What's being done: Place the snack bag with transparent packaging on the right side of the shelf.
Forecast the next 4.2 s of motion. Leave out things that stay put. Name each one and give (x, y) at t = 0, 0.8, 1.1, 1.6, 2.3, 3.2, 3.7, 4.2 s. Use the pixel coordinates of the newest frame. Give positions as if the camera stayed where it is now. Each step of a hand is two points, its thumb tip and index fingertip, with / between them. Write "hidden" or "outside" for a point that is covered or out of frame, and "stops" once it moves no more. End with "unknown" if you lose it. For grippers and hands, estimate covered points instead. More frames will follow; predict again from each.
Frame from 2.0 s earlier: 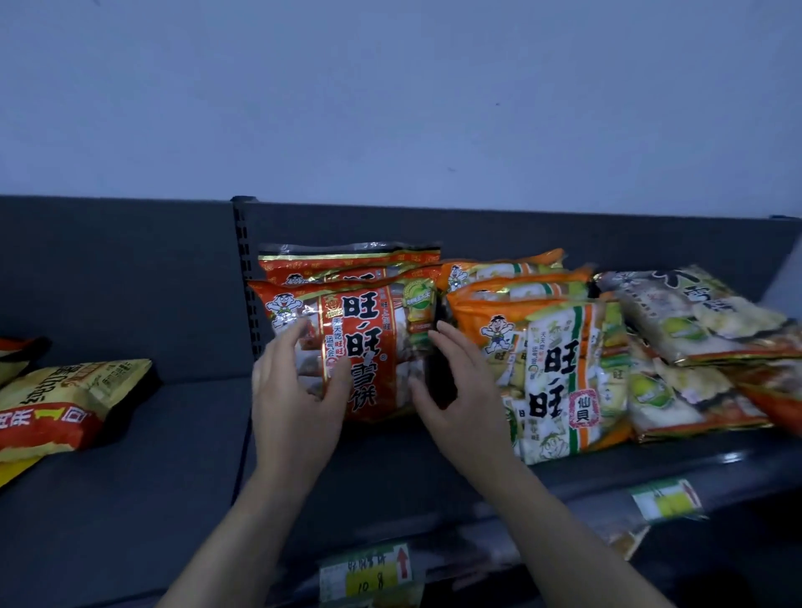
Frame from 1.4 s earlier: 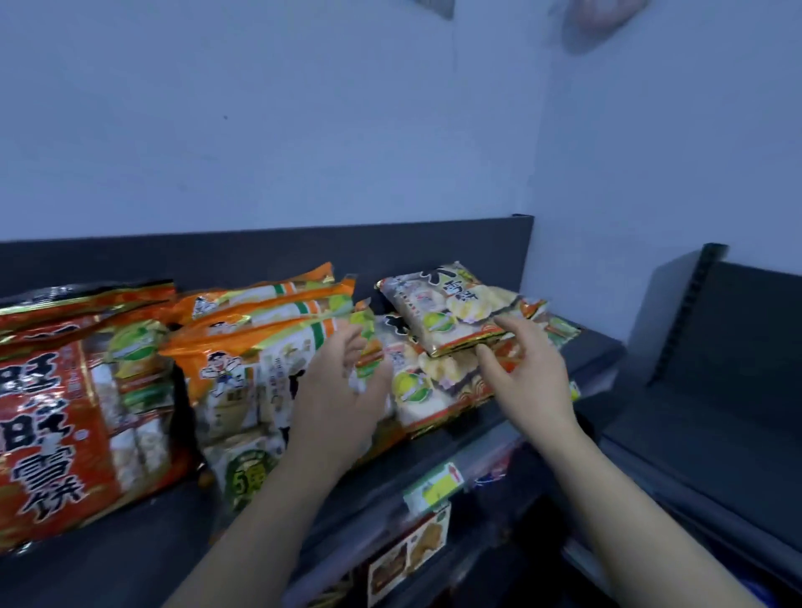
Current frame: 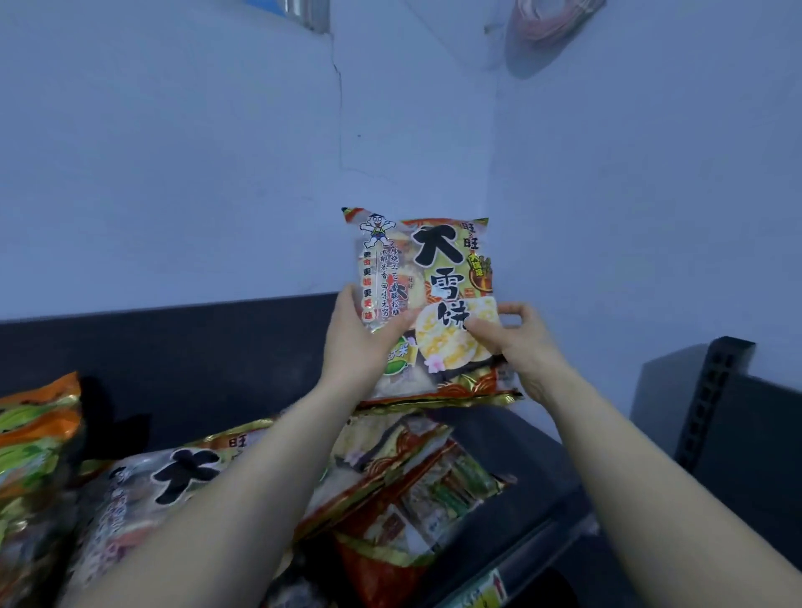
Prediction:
clear large rice cracker bag: (429, 311) (459, 354) (451, 354) (446, 300) stops
clear large rice cracker bag: (370, 458) (370, 458) (370, 458) (370, 458) (373, 410) (488, 367) (460, 365) (461, 350)
left hand: (414, 311)/(377, 294) (446, 346)/(422, 339) (440, 346)/(415, 343) (377, 352)/(338, 349) (338, 392)/(321, 408) (463, 361)/(450, 364) (444, 370)/(423, 366) (402, 408)/(361, 406)
right hand: (464, 322)/(489, 312) (481, 371)/(493, 348) (471, 367)/(483, 342) (430, 345)/(435, 339) (381, 377)/(391, 365) (512, 371)/(512, 351) (487, 375)/(491, 349) (469, 382)/(475, 371)

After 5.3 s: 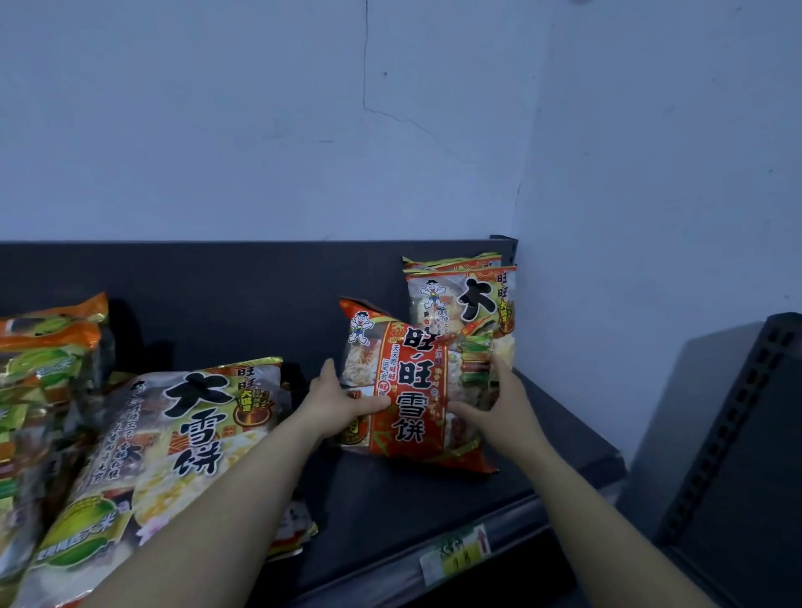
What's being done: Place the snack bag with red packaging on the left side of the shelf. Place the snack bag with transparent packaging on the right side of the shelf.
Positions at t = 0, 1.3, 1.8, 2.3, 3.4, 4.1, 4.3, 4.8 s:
red rice cracker bag: (414, 389) outside outside outside outside hidden hidden hidden
clear large rice cracker bag: (169, 464) (169, 464) (169, 464) (169, 464) (169, 464) (333, 382) (411, 365) (479, 365)
right hand: (442, 402)/(485, 348) outside outside outside (158, 460)/(244, 415) (332, 383)/(369, 344) (431, 366)/(464, 325) (524, 371)/(531, 338)

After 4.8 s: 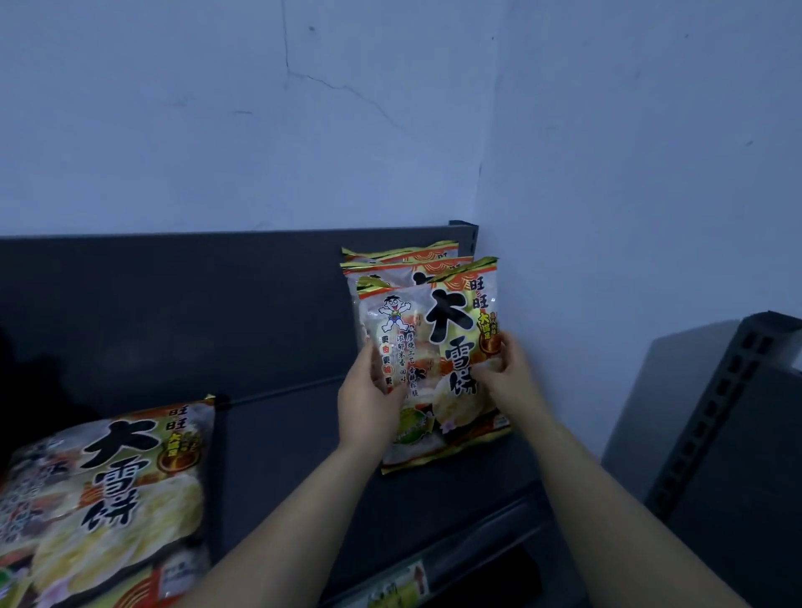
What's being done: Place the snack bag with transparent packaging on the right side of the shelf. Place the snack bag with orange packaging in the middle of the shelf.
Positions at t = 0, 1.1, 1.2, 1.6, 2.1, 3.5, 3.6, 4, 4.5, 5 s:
clear large rice cracker bag: (401, 253) (401, 253) (401, 253) (378, 251) (357, 259) hidden hidden (356, 260) stops
clear large rice cracker bag: (395, 276) (395, 276) (395, 276) (388, 265) (355, 277) hidden hidden (362, 283) stops
clear large rice cracker bag: (435, 364) (418, 368) (416, 369) (410, 363) (384, 375) hidden hidden (368, 304) stops
clear large rice cracker bag: (110, 508) (110, 508) (110, 508) (110, 508) (110, 508) (294, 382) (348, 382) (397, 397) (406, 415) (323, 451)
left hand: (407, 387)/(382, 336) (409, 346)/(360, 307) (405, 335)/(357, 298) (398, 328)/(355, 294) (367, 339)/(323, 305) (238, 414)/(200, 377) (304, 425)/(264, 377) (387, 458)/(325, 396) (340, 430)/(282, 381) outside
right hand: (473, 375)/(483, 337) (441, 321)/(450, 310) (439, 305)/(448, 297) (428, 301)/(415, 298) (403, 306)/(413, 302) (341, 396)/(369, 327) (392, 403)/(412, 343) (441, 415)/(455, 364) (403, 399)/(417, 350) outside

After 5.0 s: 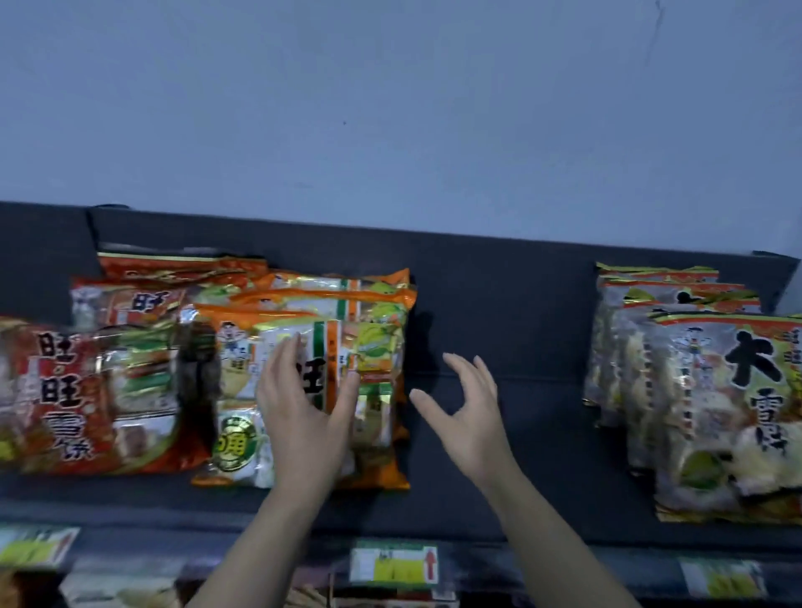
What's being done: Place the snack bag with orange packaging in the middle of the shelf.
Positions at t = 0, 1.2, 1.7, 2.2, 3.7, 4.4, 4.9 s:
orange and white senbei bag: (301, 399) (301, 399) (301, 399) (301, 399) (323, 412) (372, 407) (376, 411)
orange and white senbei bag: (332, 283) (332, 283) (337, 290) (346, 288) (381, 283) stops
left hand: (354, 372)/(296, 330) (254, 310)/(181, 272) (295, 299)/(299, 296) (310, 280)/(304, 290) (292, 399)/(235, 358) (333, 387)/(262, 346) (346, 385)/(313, 361)
right hand: (413, 391)/(439, 350) (351, 316)/(398, 294) (391, 272)/(377, 273) (395, 274)/(393, 286) (323, 421)/(376, 393) (405, 427)/(426, 397) (408, 427)/(437, 386)

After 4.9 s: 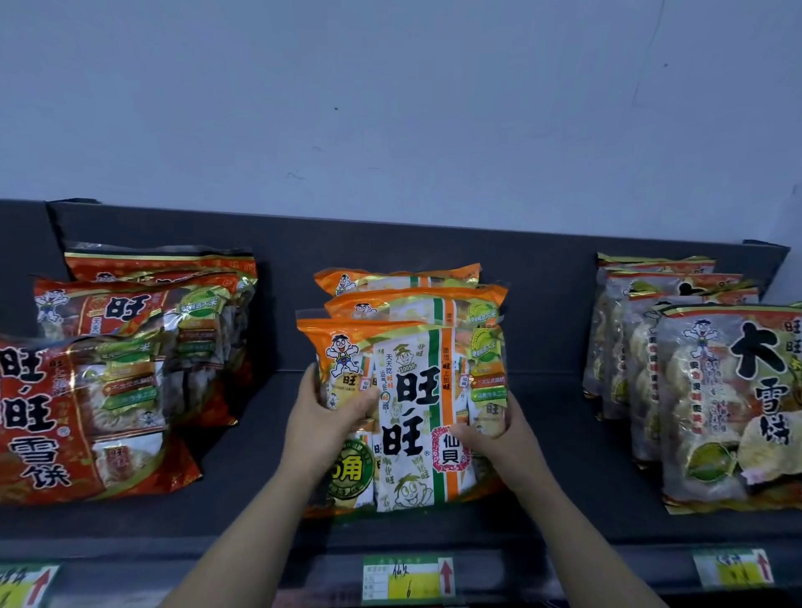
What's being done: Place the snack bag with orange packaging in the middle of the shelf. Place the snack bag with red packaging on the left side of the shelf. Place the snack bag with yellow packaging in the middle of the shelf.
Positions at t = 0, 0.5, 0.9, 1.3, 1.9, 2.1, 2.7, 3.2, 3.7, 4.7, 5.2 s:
red rice cracker bag: (56, 420) (56, 420) (56, 420) (56, 420) (56, 420) (56, 420) (73, 409) (94, 409) (98, 412) (122, 407) (122, 407)
orange and white senbei bag: (405, 414) (412, 404) (415, 398) (416, 401) (450, 401) (450, 401) (450, 401) (450, 401) (450, 401) hidden hidden
left hand: (386, 393)/(340, 365) (405, 421)/(331, 366) (370, 445)/(349, 435) (370, 469)/(346, 424) (245, 437)/(196, 386) (98, 443)/outside (33, 429)/(27, 390) (27, 386)/(69, 366) (6, 381)/(28, 344) outside outside
right hand: (449, 433)/(470, 388) (446, 440)/(472, 392) (461, 448)/(475, 412) (457, 452)/(502, 410) (358, 420)/(400, 353) (240, 449)/(295, 368) (82, 432)/(178, 383) (99, 415)/(173, 380) (112, 406)/(215, 351) outside outside

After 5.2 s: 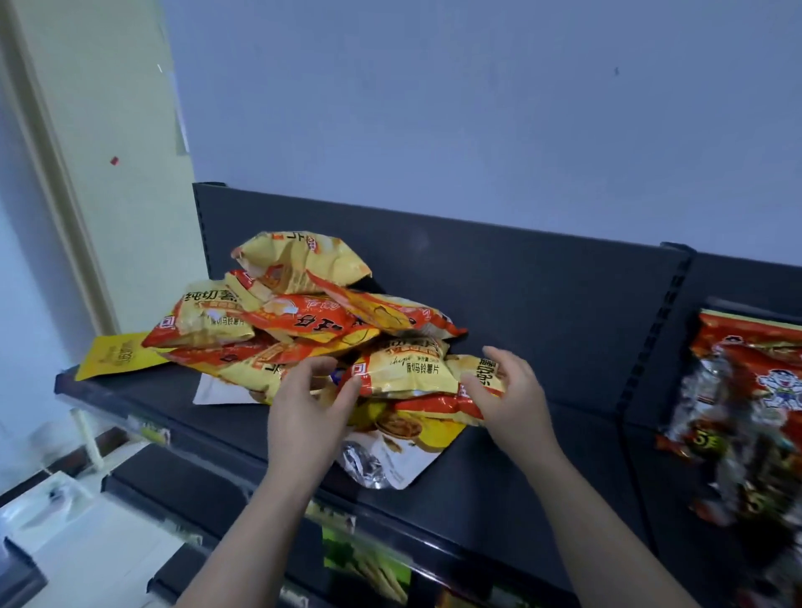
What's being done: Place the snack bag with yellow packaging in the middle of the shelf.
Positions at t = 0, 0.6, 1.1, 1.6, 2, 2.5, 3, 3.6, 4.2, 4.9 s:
red and yellow mini bun pouch: (361, 305) (403, 272) (551, 289) (602, 389) (553, 396) (586, 357) (577, 353) (576, 351) (603, 355) (603, 355)
red and yellow mini bun pouch: (303, 318) (303, 318) (303, 318) (303, 318) (303, 318) (303, 318) (303, 318) (303, 318) (303, 318) (319, 325)
left hand: (358, 374)/(338, 362) (331, 358)/(310, 337) (461, 360)/(449, 339) (624, 475)/(578, 373) (557, 446)/(545, 398) (553, 380)/(556, 340) (556, 389)/(547, 355) (549, 399)/(543, 359) (457, 331)/(453, 309) (279, 262)/(260, 229)
right hand: (464, 375)/(481, 349) (432, 258)/(429, 288) (618, 214)/(617, 261) (622, 356)/(640, 403) (593, 415)/(613, 400) (595, 395)/(608, 379) (583, 391)/(618, 366) (581, 399)/(618, 370) (518, 354)/(535, 322) (292, 322)/(329, 304)

